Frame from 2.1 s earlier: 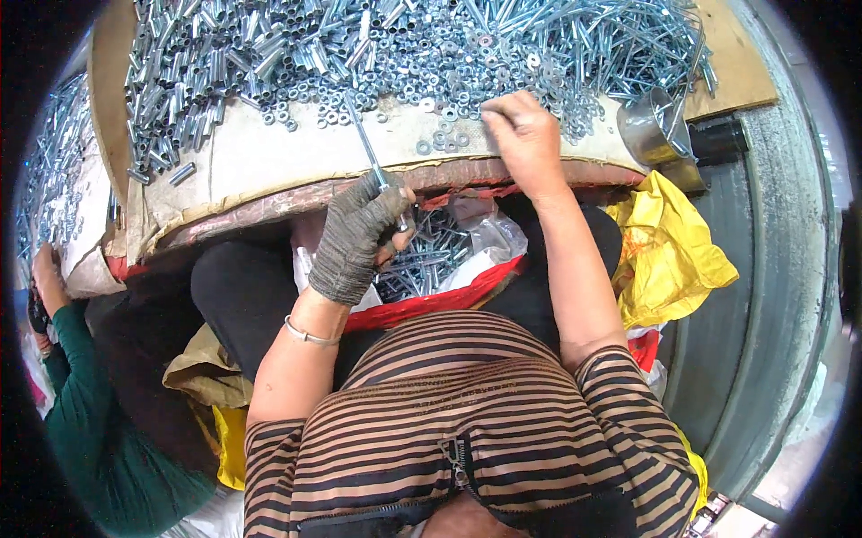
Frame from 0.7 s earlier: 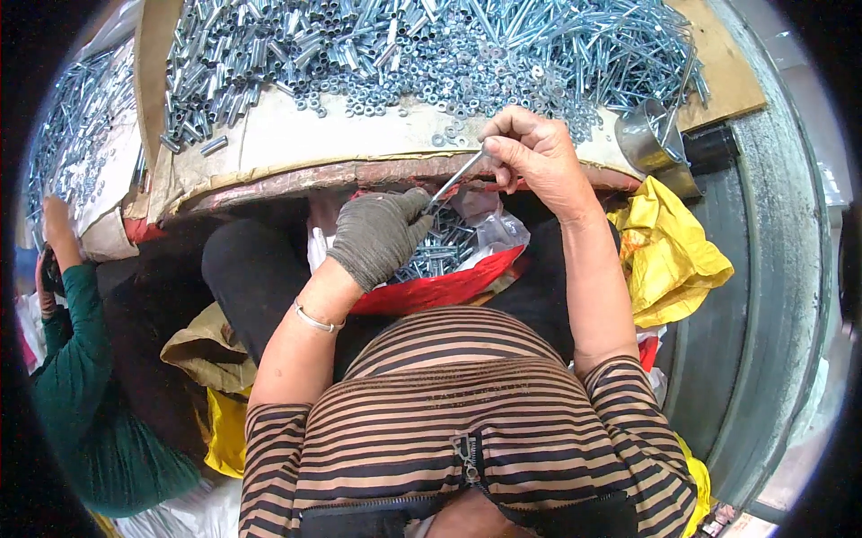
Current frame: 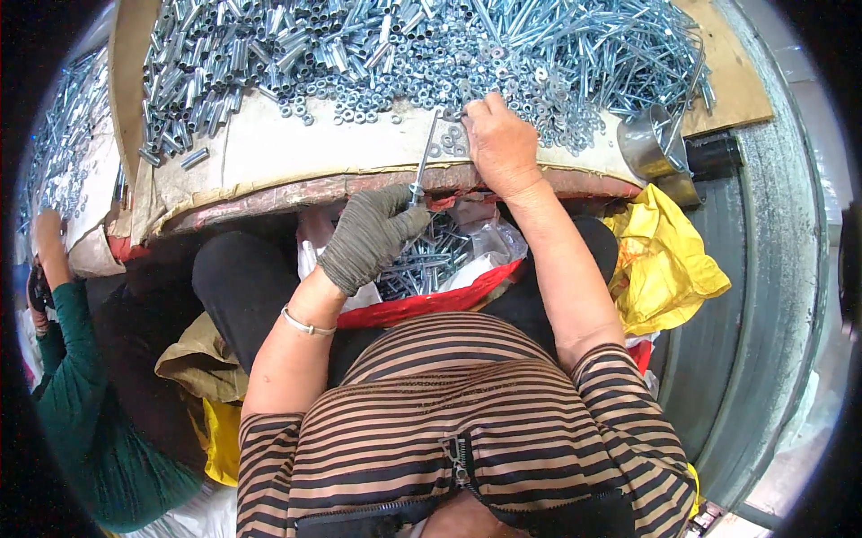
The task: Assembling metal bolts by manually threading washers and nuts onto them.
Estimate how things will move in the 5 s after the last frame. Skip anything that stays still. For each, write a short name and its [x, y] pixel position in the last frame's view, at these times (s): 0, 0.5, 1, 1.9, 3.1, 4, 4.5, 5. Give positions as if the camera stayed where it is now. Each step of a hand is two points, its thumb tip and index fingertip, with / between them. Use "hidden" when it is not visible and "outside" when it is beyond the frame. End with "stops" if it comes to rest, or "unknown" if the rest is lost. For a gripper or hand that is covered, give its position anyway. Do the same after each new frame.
long metal bolt with sleeve: [423, 160] [423, 168] [453, 201] hidden [392, 142] [416, 216] hidden hidden
left hand: [425, 217]/[419, 215] [422, 225]/[413, 219] [447, 254]/[439, 249] [413, 219]/[402, 215] [411, 213]/[405, 212] [388, 228]/[379, 210] [206, 123]/[197, 117] [227, 120]/[218, 122]
right hand: [468, 123]/[470, 116] [471, 119]/[475, 115] [481, 170]/[492, 145] [424, 202]/[382, 188] [480, 188]/[439, 168] [461, 214]/[464, 210] [485, 136]/[492, 135] [479, 138]/[490, 136]

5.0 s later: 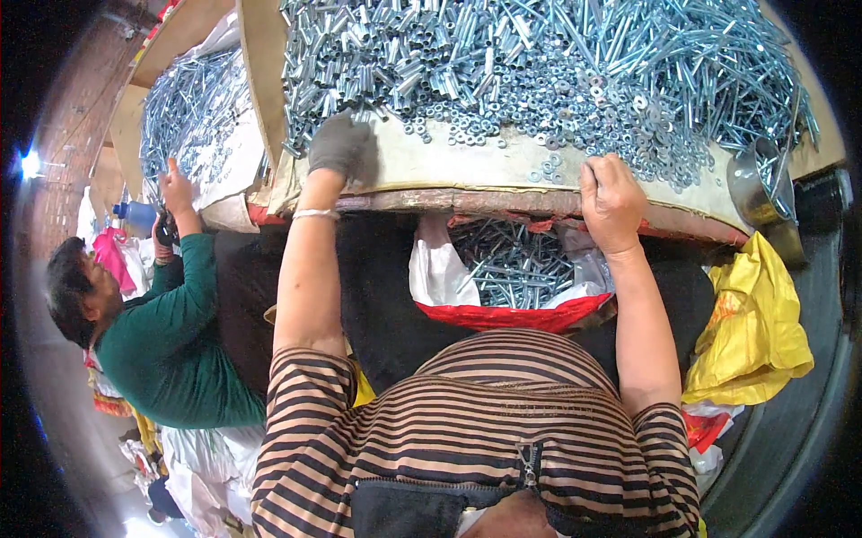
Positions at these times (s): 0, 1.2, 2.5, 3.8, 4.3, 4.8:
long metal bolt: hidden hidden hidden [530, 120] [493, 152] [575, 168]
handful of metal sleeves: hidden hidden [428, 179] hidden [444, 193] [462, 177]
left hand: [362, 130]/[354, 130] [375, 112]/[376, 101] [422, 148]/[431, 149] [455, 152]/[469, 134] [436, 158]/[457, 133] [486, 183]/[492, 169]
right hand: [582, 168]/[592, 167] [581, 166]/[590, 166] [465, 67]/[463, 62] [588, 123]/[570, 120] [558, 152]/[539, 149] [680, 168]/[650, 151]

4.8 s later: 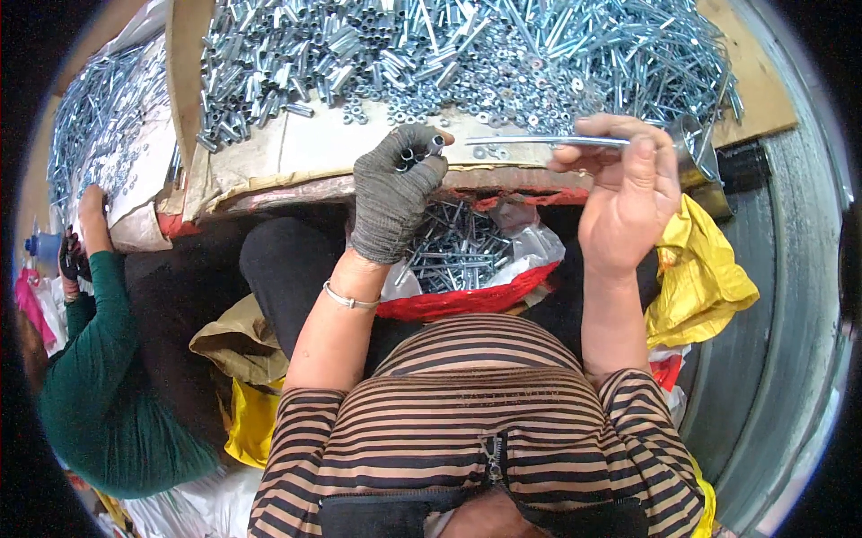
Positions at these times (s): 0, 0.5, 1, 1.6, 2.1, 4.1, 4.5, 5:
long metal bolt: [550, 140] [477, 164] [399, 149] [449, 146] [471, 158] [486, 174] [511, 200] [496, 158]
left hand: [438, 161]/[443, 147] [397, 150]/[414, 136] [452, 191]/[449, 194] [471, 201]/[468, 208] [481, 208]/[473, 217] [476, 226]/[465, 219] [478, 238]/[469, 230] [470, 221]/[466, 210]
right hand: [652, 140]/[622, 126] [537, 186]/[519, 186] [490, 173]/[493, 176] [558, 143]/[550, 130] [556, 146]/[555, 138] [530, 133]/[533, 135] [556, 182]/[547, 175] [459, 189]/[451, 176]

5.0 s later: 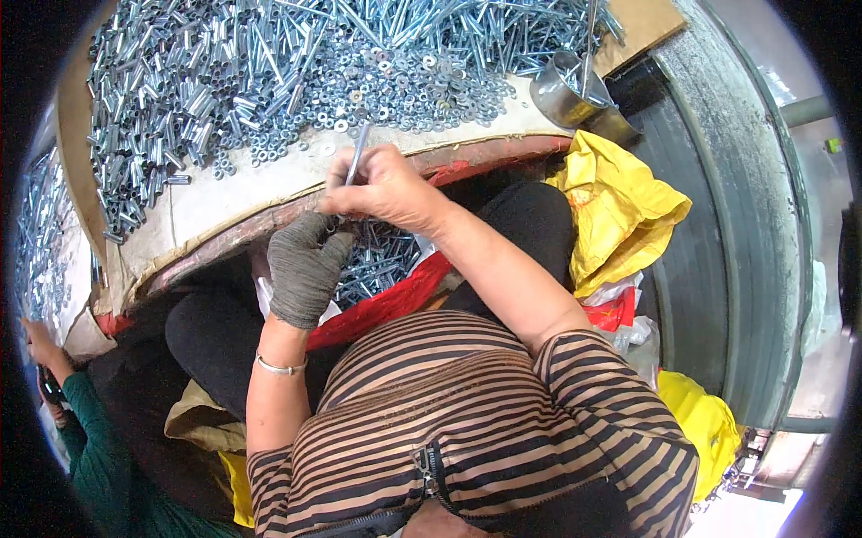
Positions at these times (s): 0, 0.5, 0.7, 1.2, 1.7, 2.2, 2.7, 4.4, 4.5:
long metal bolt: [354, 164] [322, 160] [338, 167] [369, 176] hidden hidden hidden hidden hidden
long metal bolt: hidden hidden hidden hidden hidden [275, 48] [329, 119] [324, 202] [324, 200]
handful of metal sleeves: hidden hidden hidden hidden [256, 242] [258, 236] [274, 219] [285, 242] [288, 242]
left hand: [350, 234]/[344, 225] [321, 215]/[308, 211] [331, 220]/[321, 213] [350, 223]/[342, 214] [258, 209]/[263, 195] [256, 197]/[263, 189] [254, 192]/[271, 183] [282, 204]/[309, 197] [282, 199]/[308, 191]
right hand: [324, 208]/[315, 198] [346, 148]/[322, 149] [348, 139]/[340, 155] [346, 183]/[366, 197] [328, 158]/[334, 156] [288, 70]/[300, 65] [341, 84]/[344, 88] [353, 207]/[361, 207] [344, 202]/[353, 201]

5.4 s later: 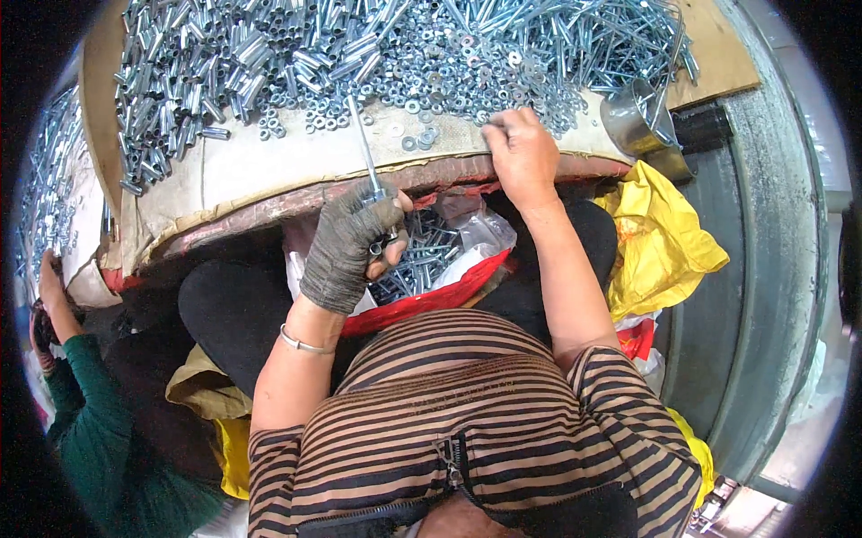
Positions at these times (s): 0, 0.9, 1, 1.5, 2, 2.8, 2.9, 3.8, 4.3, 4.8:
long metal bolt: [366, 152] [378, 160] [378, 159] [383, 159] [386, 160] [383, 160] [389, 162] [378, 154] [366, 150] [355, 146]
left hand: [401, 200]/[406, 207] [411, 205]/[406, 226] [410, 205]/[407, 226] [413, 207]/[408, 231] [415, 208]/[412, 231] [412, 210]/[407, 226] [416, 208]/[409, 224] [416, 208]/[408, 218] [404, 202]/[401, 211] [395, 214]/[392, 206]
right hand: [490, 125]/[495, 122] [480, 118]/[485, 113] [478, 114]/[488, 110] [509, 109]/[509, 114] [495, 117]/[497, 109] [517, 110]/[519, 112] [539, 109]/[539, 115] [603, 104]/[598, 106] [478, 137]/[481, 130] [427, 143]/[435, 129]

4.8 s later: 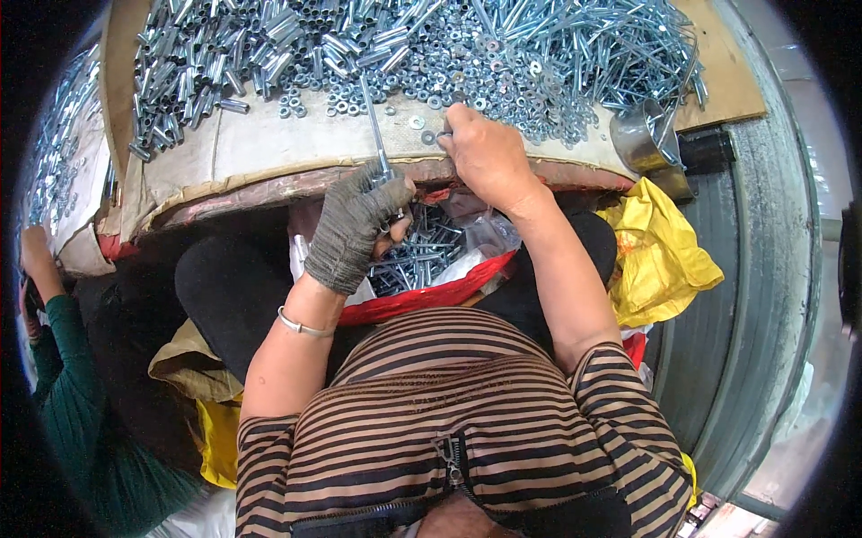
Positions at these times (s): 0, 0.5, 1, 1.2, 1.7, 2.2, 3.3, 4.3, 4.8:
long metal bolt: [376, 133] [426, 161] [403, 143] [417, 151] [459, 185] [416, 145] [448, 178] [439, 156] [475, 186]
left hand: [408, 204]/[406, 196] [425, 213]/[409, 207] [421, 198]/[415, 210] [428, 205]/[418, 214] [429, 229]/[416, 218] [426, 205]/[416, 208] [439, 228]/[428, 213] [409, 197]/[394, 186] [439, 228]/[421, 222]
right hand: [443, 140]/[453, 126] [483, 121]/[482, 121] [453, 124]/[466, 117] [453, 127]/[473, 121] [500, 144]/[504, 151] [462, 108]/[466, 104] [473, 144]/[487, 115] [451, 133]/[428, 139] [441, 197]/[457, 214]

